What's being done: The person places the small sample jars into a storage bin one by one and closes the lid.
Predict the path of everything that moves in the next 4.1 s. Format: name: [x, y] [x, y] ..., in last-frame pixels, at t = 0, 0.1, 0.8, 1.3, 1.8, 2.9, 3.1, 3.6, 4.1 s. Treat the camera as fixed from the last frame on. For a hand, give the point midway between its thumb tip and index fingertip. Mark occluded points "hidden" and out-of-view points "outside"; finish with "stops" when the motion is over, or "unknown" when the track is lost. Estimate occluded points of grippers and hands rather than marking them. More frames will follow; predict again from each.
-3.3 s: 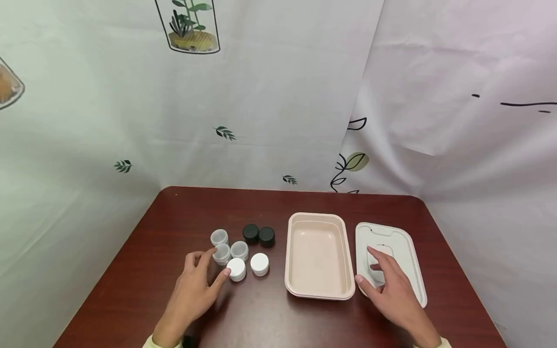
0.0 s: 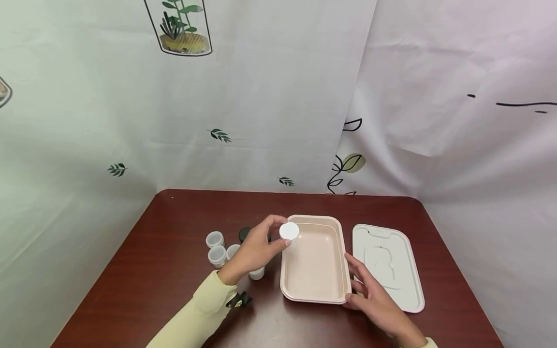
small white jar: [289, 232] [293, 232] [318, 232] [327, 237] stops
left hand: [285, 235] [288, 234] [315, 233] [323, 239] [322, 243] [294, 221] [278, 221] [239, 253] [239, 271]

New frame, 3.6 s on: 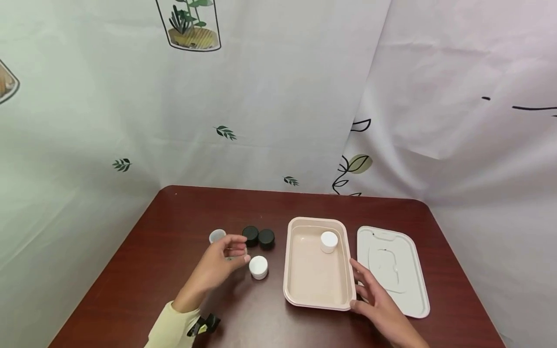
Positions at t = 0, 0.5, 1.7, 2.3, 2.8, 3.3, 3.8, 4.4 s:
small white jar: [259, 267] [259, 267] [259, 267] [273, 245] [304, 246] [327, 257] [331, 257] [332, 259]
left hand: [243, 251] [242, 270] [254, 270] [269, 247] [300, 248] [324, 259] [328, 261] [328, 263]

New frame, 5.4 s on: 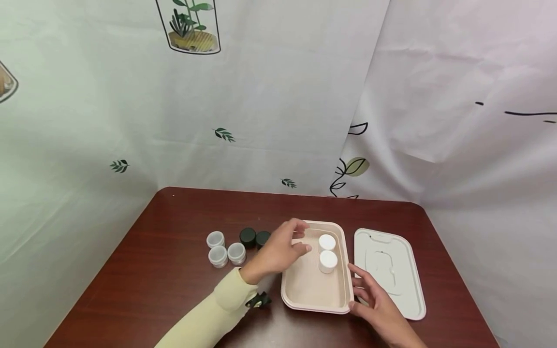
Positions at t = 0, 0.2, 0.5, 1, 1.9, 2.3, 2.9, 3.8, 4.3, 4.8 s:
small translucent jar: [215, 240] [215, 240] [215, 240] [215, 240] [217, 239] [216, 238] [208, 232] [231, 225] [263, 233] [295, 252]
left hand: [305, 239] [287, 230] [244, 222] [199, 228] [207, 238] [206, 237] [197, 230] [223, 223] [256, 230] [290, 250]

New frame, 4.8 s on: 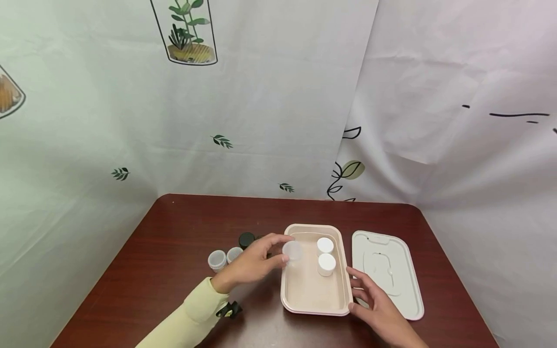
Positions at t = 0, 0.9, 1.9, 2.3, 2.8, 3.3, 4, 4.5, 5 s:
small translucent jar: [292, 253] [326, 278] [331, 280] stops
left hand: [288, 252] [323, 279] [325, 280] [324, 281] [317, 267] [288, 243] [210, 234] [205, 247] [214, 259]

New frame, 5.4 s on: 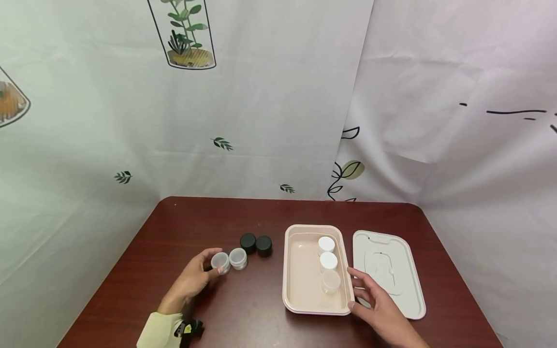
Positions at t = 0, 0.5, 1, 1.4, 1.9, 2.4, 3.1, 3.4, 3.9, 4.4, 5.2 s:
small translucent jar: [220, 263] [216, 259] [224, 249] [247, 243] [283, 251] [314, 270] [332, 292] [334, 295] stops
left hand: [217, 263] [211, 259] [221, 247] [243, 242] [283, 254] [314, 276] [331, 299] [333, 301] [334, 302] [333, 297] [276, 248]

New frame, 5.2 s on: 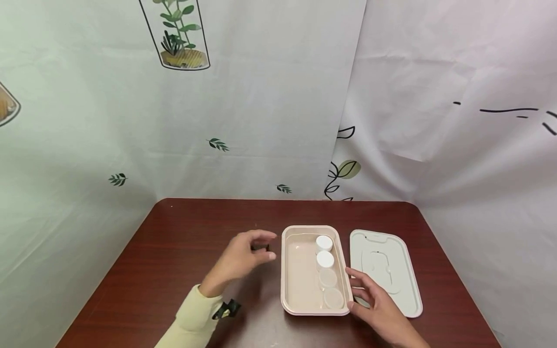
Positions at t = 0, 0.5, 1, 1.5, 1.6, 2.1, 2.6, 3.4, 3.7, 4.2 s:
small translucent jar: [234, 260] [234, 260] [234, 260] [235, 261] [235, 261] [235, 257] [248, 243] [291, 233] [301, 235] [309, 242]
left hand: [272, 249] [232, 249] [230, 260] [231, 262] [231, 261] [230, 257] [244, 242] [289, 234] [299, 237] [306, 243]

